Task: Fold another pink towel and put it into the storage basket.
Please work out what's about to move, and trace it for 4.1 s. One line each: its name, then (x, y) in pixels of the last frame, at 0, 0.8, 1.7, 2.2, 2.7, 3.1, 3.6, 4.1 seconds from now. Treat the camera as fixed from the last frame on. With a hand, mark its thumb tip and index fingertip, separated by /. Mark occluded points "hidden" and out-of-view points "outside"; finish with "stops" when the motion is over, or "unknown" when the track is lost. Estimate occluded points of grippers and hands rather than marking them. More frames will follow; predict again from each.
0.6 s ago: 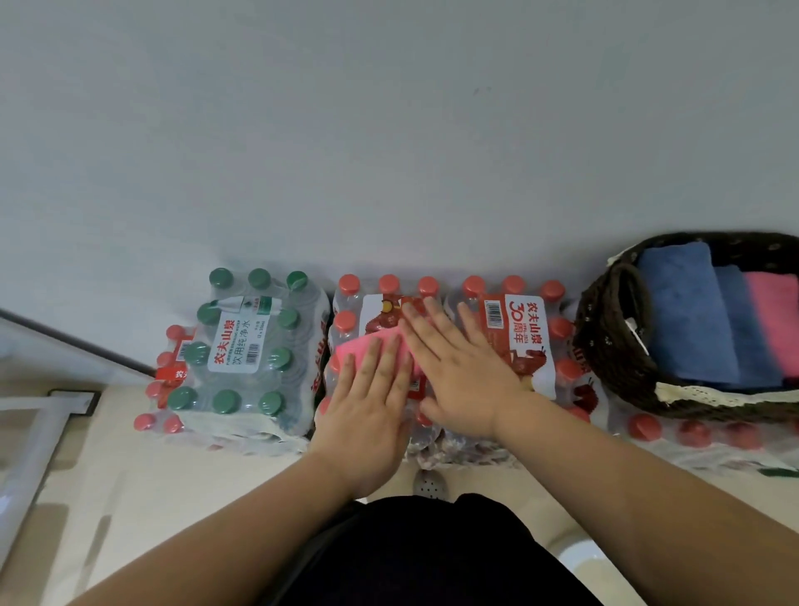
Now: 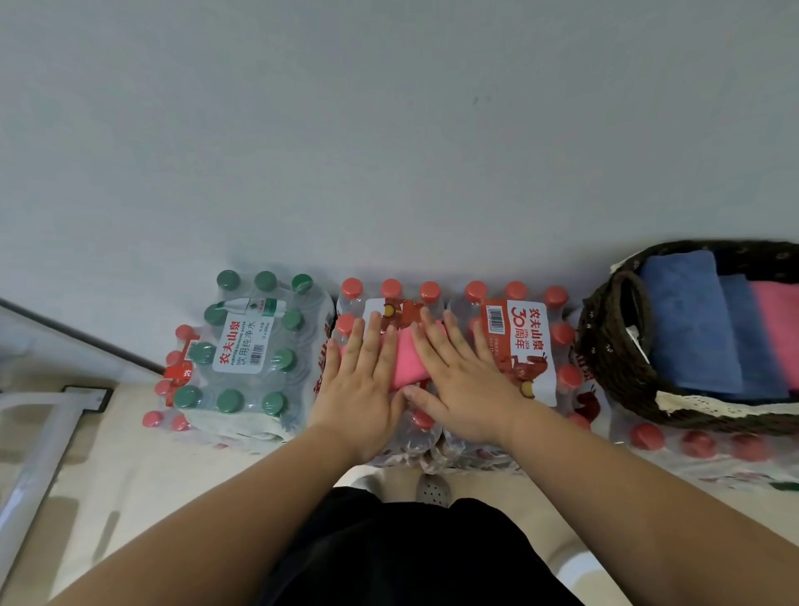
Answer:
folded pink towel: (397, 356) (422, 350) (752, 304) (739, 321) (731, 320) (735, 328) stops
left hand: (408, 383)/(388, 327) (424, 357)/(440, 311) (758, 277)/outside (745, 334)/(732, 268) (740, 340)/(718, 275) (738, 356)/(712, 276) (713, 345)/(702, 278) (719, 345)/(705, 277)
right hand: (405, 385)/(414, 320) (428, 387)/(466, 329) (782, 283)/outside (769, 303)/(748, 258) (735, 319)/(704, 277) (736, 333)/(713, 276) (714, 336)/(702, 270) (732, 333)/(714, 267)

